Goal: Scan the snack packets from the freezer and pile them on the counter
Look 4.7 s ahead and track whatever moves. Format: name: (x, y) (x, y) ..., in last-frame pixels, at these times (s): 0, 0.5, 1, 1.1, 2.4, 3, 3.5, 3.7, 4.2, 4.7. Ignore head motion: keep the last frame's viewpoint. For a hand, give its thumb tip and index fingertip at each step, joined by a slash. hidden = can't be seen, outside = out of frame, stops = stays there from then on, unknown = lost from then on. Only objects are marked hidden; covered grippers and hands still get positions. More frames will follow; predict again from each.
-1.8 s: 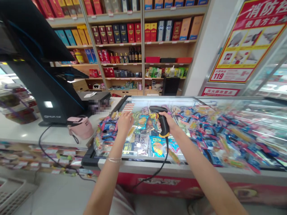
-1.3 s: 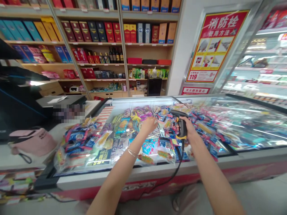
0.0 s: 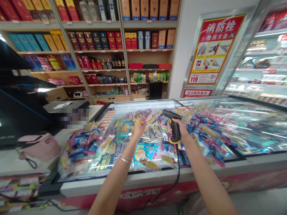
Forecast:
black and yellow barcode scanner: (174, 126) (169, 129) (170, 129) (170, 129) (172, 127) (124, 129) (113, 138) (115, 138) (115, 137) (141, 123)
clear packet with yellow snack: (149, 118) (149, 117) (148, 119) (148, 119) (146, 117) (89, 129) (79, 137) (78, 139) (78, 139) hidden
left hand: (146, 123)/(146, 123) (146, 124)/(144, 125) (146, 124)/(145, 124) (146, 124)/(145, 123) (144, 123)/(145, 121) (89, 130)/(87, 132) (86, 140)/(85, 137) (85, 140)/(85, 138) (84, 140)/(83, 138) (124, 132)/(127, 130)
right hand: (172, 119)/(170, 123) (167, 122)/(165, 126) (168, 123)/(165, 126) (168, 123)/(165, 126) (170, 122)/(166, 126) (121, 120)/(120, 124) (111, 132)/(109, 137) (113, 133)/(111, 137) (113, 132)/(112, 135) (139, 116)/(136, 120)

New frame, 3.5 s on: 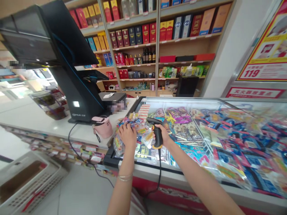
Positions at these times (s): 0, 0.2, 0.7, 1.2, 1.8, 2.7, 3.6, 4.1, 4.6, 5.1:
black and yellow barcode scanner: (157, 131) (158, 131) (158, 130) (199, 122) (243, 143) (240, 146) (248, 143) (194, 126) (158, 131) (159, 131)
clear packet with corn-shaped snack: (232, 174) (232, 174) (232, 174) (232, 174) (230, 182) (221, 111) (221, 114) (147, 113) (132, 118) (132, 117)
left hand: (132, 128)/(131, 125) (132, 128)/(130, 126) (131, 128)/(129, 125) (171, 128)/(172, 125) (205, 177)/(205, 167) (205, 107)/(197, 109) (204, 109)/(197, 109) (146, 114)/(143, 110) (133, 120)/(133, 118) (132, 121)/(132, 118)
right hand: (155, 125)/(153, 129) (157, 126)/(154, 129) (157, 125)/(155, 128) (197, 113)/(193, 117) (242, 134)/(236, 136) (237, 137)/(229, 142) (246, 134)/(239, 136) (193, 117)/(189, 121) (157, 124)/(154, 127) (158, 125)/(155, 128)

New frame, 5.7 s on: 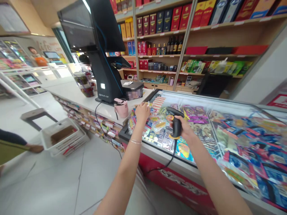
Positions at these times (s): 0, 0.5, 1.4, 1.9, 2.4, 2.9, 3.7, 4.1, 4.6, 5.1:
black and yellow barcode scanner: (176, 122) (260, 167) outside outside (278, 163) (242, 123) (268, 130) (216, 119) (175, 119) (174, 121)
blue and pink snack packet: hidden hidden (235, 152) (224, 129) (218, 122) (199, 109) (201, 110) (161, 106) (144, 112) (142, 111)
left hand: (148, 107)/(148, 105) (181, 117)/(182, 114) (233, 160)/(234, 150) (225, 138)/(224, 124) (216, 130)/(217, 117) (199, 115)/(199, 104) (200, 116)/(201, 106) (162, 111)/(160, 103) (147, 115)/(140, 108) (147, 116)/(144, 109)
right hand: (174, 117)/(173, 118) (247, 153)/(249, 156) outside (276, 176)/(277, 179) (268, 161)/(269, 162) (238, 126)/(240, 129) (255, 129)/(259, 136) (208, 121)/(208, 125) (169, 118)/(171, 121) (169, 121)/(171, 123)

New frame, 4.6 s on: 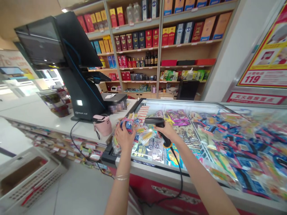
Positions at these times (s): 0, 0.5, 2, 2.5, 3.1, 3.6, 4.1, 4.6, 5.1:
black and yellow barcode scanner: (160, 127) (159, 130) (262, 140) (240, 132) (208, 129) (208, 130) (210, 129) (214, 130) (214, 129)
blue and pink snack packet: hidden hidden (219, 138) (194, 122) (177, 116) (175, 113) (175, 114) (176, 117) (175, 117)
left hand: (133, 128)/(124, 121) (133, 129)/(129, 122) (220, 146)/(218, 134) (194, 125)/(190, 122) (176, 114)/(181, 119) (178, 116)/(176, 114) (179, 117)/(175, 114) (183, 119)/(176, 113) (183, 120)/(175, 115)
right hand: (153, 128)/(157, 130) (154, 131)/(157, 133) (247, 134)/(250, 138) (229, 128)/(231, 131) (201, 129)/(206, 135) (201, 131)/(207, 138) (203, 129)/(209, 136) (206, 129)/(211, 135) (206, 129)/(211, 135)

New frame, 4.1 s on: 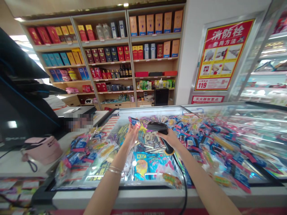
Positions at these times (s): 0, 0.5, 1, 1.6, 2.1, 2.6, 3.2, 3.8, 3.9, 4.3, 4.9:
black and yellow barcode scanner: (161, 133) (163, 133) (163, 132) (163, 124) (127, 140) (131, 141) (146, 130) (204, 139) (205, 140) (202, 140) (178, 130)
blue and pink snack packet: (134, 122) (135, 125) (135, 125) (117, 118) (96, 136) (93, 137) hidden hidden hidden hidden hidden
blue and pink snack packet: hidden hidden hidden hidden hidden hidden hidden (170, 131) (169, 131) (169, 131) (146, 124)
left hand: (137, 125)/(135, 122) (141, 126)/(136, 121) (141, 127)/(136, 123) (120, 119)/(119, 118) (100, 138)/(97, 130) (98, 139)/(100, 134) (106, 135)/(108, 128) (168, 136)/(166, 128) (170, 135)/(165, 128) (170, 136)/(165, 132) (144, 130)/(144, 121)
right hand: (156, 133)/(160, 139) (158, 133)/(162, 138) (158, 133)/(162, 138) (153, 121)/(157, 122) (122, 139)/(124, 140) (126, 141)/(126, 143) (141, 127)/(142, 130) (197, 133)/(200, 137) (199, 134)/(200, 137) (195, 134)/(197, 138) (171, 127)/(173, 129)

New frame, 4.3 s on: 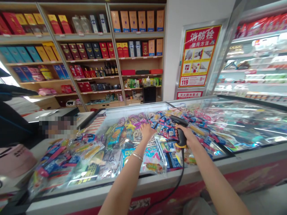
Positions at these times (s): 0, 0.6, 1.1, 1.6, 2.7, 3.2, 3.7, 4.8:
black and yellow barcode scanner: (180, 130) (159, 123) (146, 128) (144, 130) (144, 131) (142, 127) (108, 140) (110, 142)
blue and pink snack packet: (154, 125) (132, 121) (127, 122) (126, 123) (126, 124) (117, 122) (71, 143) (68, 149)
left hand: (155, 130)/(150, 127) (130, 127)/(130, 119) (123, 128)/(125, 119) (122, 128)/(124, 120) (122, 127)/(123, 122) (114, 128)/(113, 120) (71, 152)/(66, 141) (76, 152)/(77, 145)
right hand: (175, 126)/(176, 129) (153, 121)/(155, 123) (141, 128)/(143, 131) (139, 132)/(142, 134) (139, 132)/(142, 135) (135, 127)/(139, 129) (99, 141)/(103, 141) (102, 141)/(106, 142)

